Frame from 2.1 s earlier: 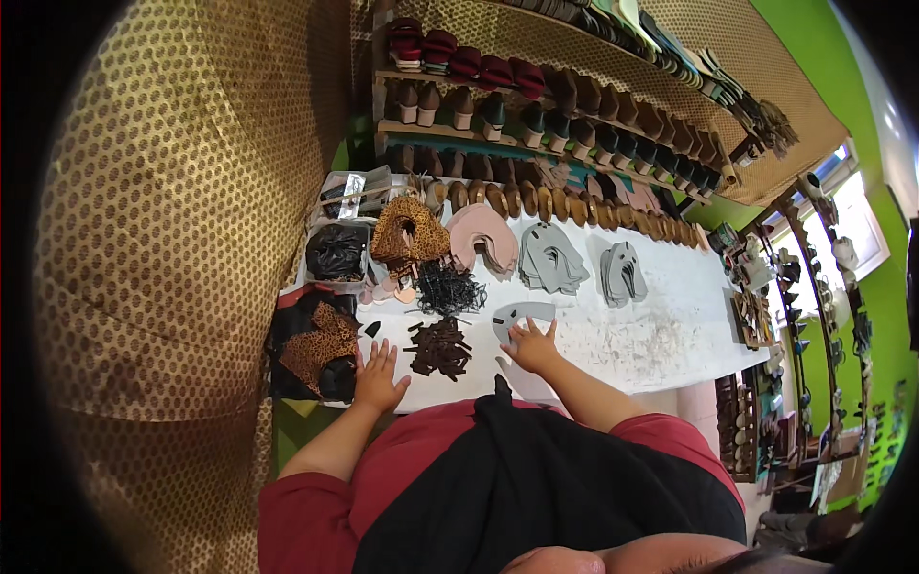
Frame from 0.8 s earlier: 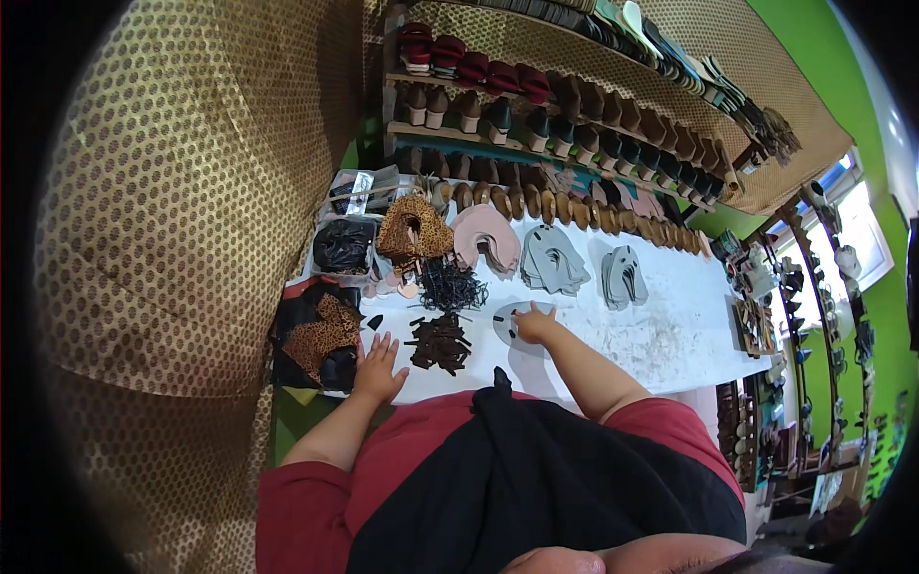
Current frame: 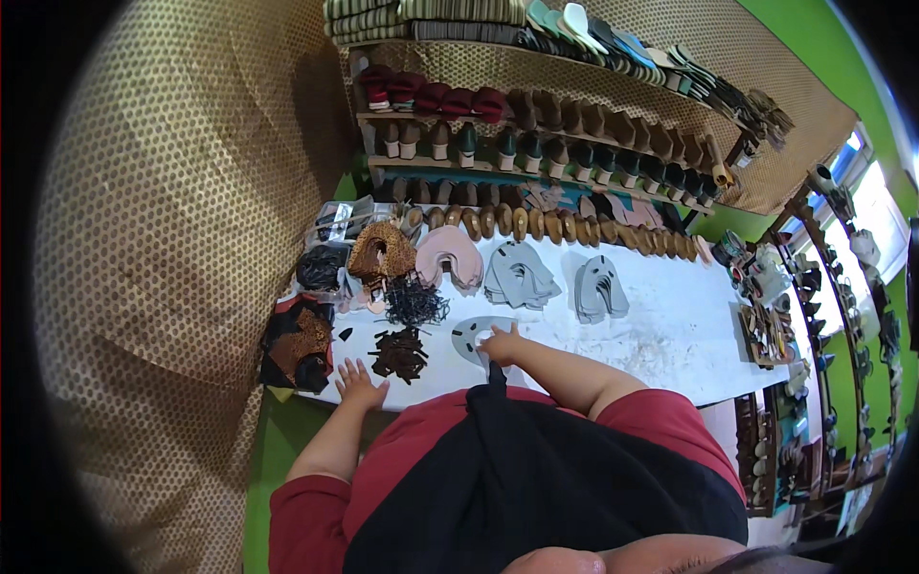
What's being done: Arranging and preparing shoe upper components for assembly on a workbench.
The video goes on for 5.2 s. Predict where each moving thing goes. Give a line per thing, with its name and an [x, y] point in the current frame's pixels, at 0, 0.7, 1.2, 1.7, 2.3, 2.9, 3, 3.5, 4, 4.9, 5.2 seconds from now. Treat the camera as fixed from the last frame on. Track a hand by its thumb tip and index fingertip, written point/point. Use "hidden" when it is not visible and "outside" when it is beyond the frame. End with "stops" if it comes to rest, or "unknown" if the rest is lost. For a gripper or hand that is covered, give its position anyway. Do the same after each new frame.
grey U-shaped shoe upper: [468, 333] [469, 344] [512, 317] [596, 276] stops
grey U-shaped shoe upper: [515, 258] [515, 258] [515, 258] [515, 258] [515, 258] [507, 258] [507, 257] [488, 342] [470, 341] [479, 332] [479, 332]
left hand: [391, 385]/[357, 359] [420, 407]/[368, 375] [415, 409]/[364, 373] unknown
right hand: [496, 359]/[478, 349] [461, 341]/[443, 320] [523, 314]/[519, 308] [612, 281]/[610, 273] [553, 261]/[555, 248] [515, 270]/[515, 265] [518, 278]/[518, 273] [496, 330]/[493, 323] [476, 366]/[468, 336] [430, 358]/[429, 356] [439, 354]/[435, 344]

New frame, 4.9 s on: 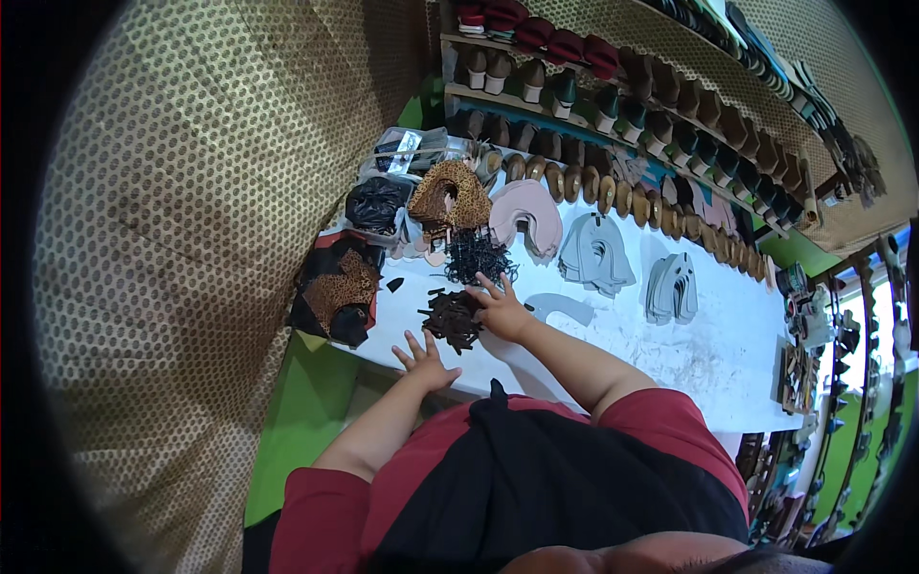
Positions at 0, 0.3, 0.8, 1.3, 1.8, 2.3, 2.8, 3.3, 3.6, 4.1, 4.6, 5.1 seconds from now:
small dark strip: [475, 298] [490, 302] [510, 303] [529, 305] [549, 306] [549, 307] [548, 305] hidden hidden hidden [544, 305] [550, 305]
right hand: [483, 323]/[482, 321] [494, 321]/[491, 308] [551, 304]/[545, 295] [545, 296]/[535, 276] [553, 318]/[545, 308] [553, 325]/[541, 310] [550, 327]/[540, 312] [553, 328]/[546, 316] [552, 328]/[548, 318] [551, 322]/[549, 297] [552, 322]/[554, 308] [553, 321]/[554, 307]

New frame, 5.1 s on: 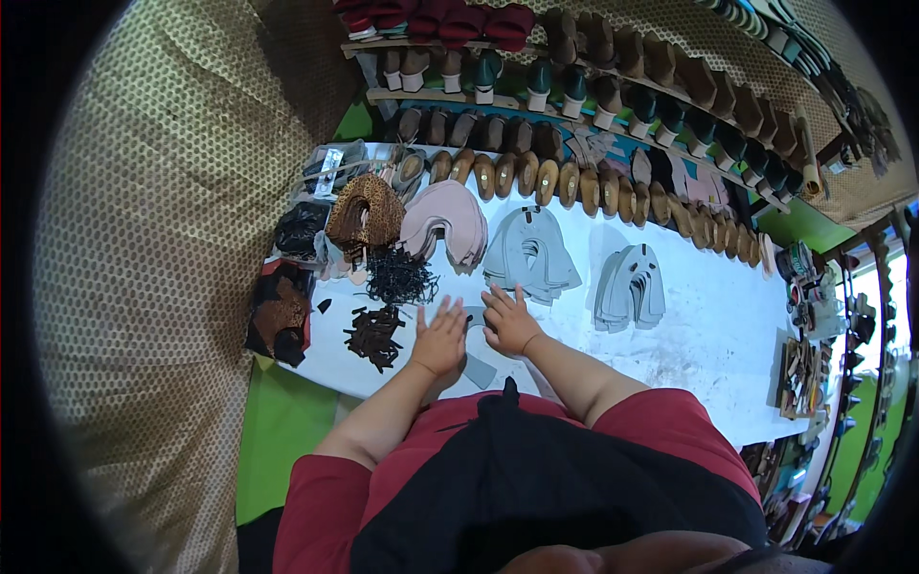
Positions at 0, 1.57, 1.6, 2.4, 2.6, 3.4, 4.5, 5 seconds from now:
grey U-shaped shoe upper: [471, 321] [441, 326] [441, 326] [441, 326] [441, 326] [447, 328] [455, 324] [456, 323]
small dark strip: hidden [417, 304] [420, 304] [472, 338] [469, 338] stops
left hand: [462, 339]/[461, 311] [359, 358]/[345, 327] [359, 358]/[345, 328] [362, 356]/[349, 321] [398, 360]/[401, 325] [445, 374]/[458, 340] [448, 353]/[457, 320] unknown
right hand: [488, 331]/[489, 316] [418, 309]/[423, 307] [421, 310]/[425, 308] [479, 349]/[481, 350] [476, 350]/[479, 351] [471, 355]/[474, 346] [464, 344]/[468, 340] [466, 338]/[468, 340]

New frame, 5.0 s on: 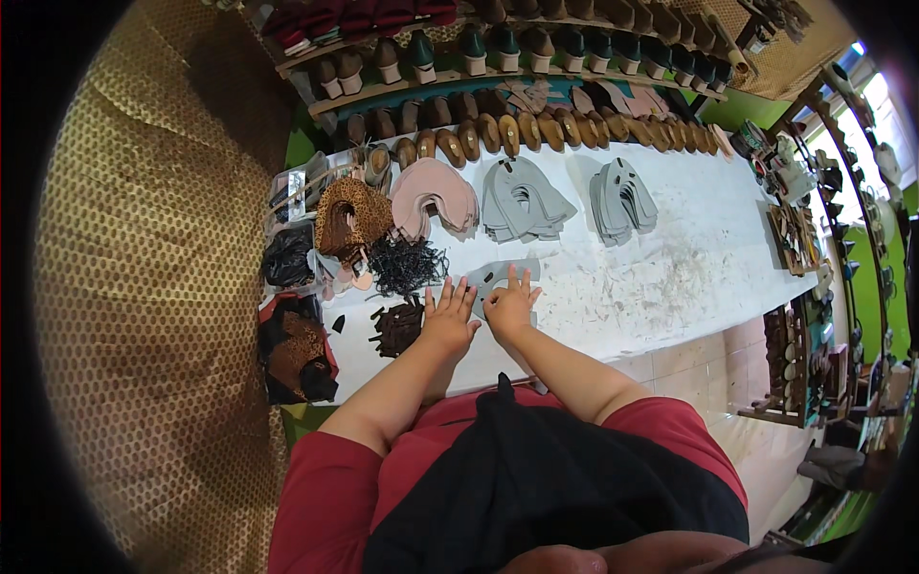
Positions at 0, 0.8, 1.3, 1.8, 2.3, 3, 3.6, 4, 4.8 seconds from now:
grey U-shaped shoe upper: [482, 283] [484, 282] [488, 280] [488, 280] [490, 283] [494, 281] [509, 293] [549, 280] [601, 259]
right hand: [488, 303]/[490, 305] [487, 327]/[486, 300] stops

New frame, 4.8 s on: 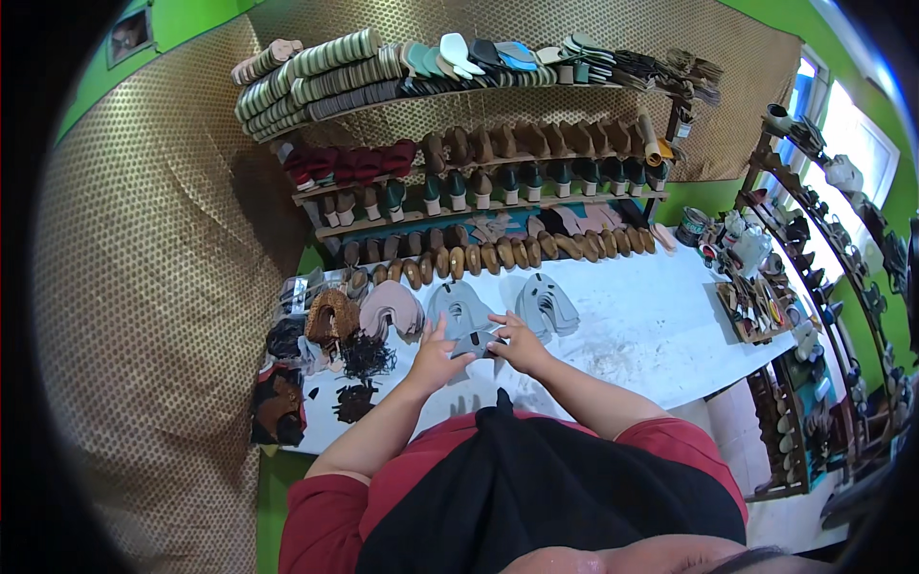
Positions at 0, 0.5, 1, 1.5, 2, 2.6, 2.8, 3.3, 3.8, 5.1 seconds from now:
grey U-shaped shoe upper: [474, 344] [534, 297] [536, 294] stops
grey U-shaped shoe upper: [454, 296] [454, 296] [454, 296] [454, 296] [454, 296] [444, 297] [445, 293] [429, 319] [457, 390] [460, 382]
left hand: [470, 359]/[467, 340] [426, 361]/[418, 345] [432, 369]/[426, 356] [445, 405]/[434, 369] unknown
right hand: [489, 348]/[489, 345] [542, 300]/[547, 299] [546, 280]/[557, 266] [517, 309]/[529, 281] [467, 306]/[466, 285] [459, 300]/[456, 297] [465, 305]/[464, 303] [437, 318]/[439, 309] [485, 387]/[491, 370] [471, 376]/[471, 370]

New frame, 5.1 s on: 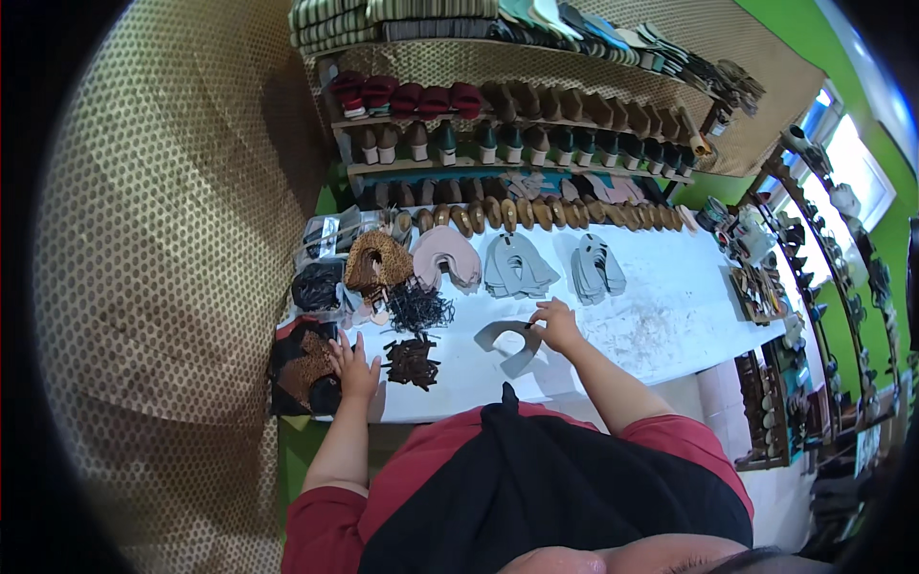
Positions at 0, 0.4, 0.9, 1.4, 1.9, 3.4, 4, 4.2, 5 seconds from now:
grey U-shaped shoe upper: [524, 336] [582, 310] [491, 343] [499, 337] [503, 335] [503, 343] [494, 346] stops
right hand: [536, 329]/[536, 324] [581, 314]/[576, 313] [483, 335]/[471, 318] [481, 362]/[477, 342] [441, 349]/[438, 340] [504, 334]/[502, 330] [502, 330]/[502, 324] [499, 332]/[498, 326] [513, 348]/[502, 338]

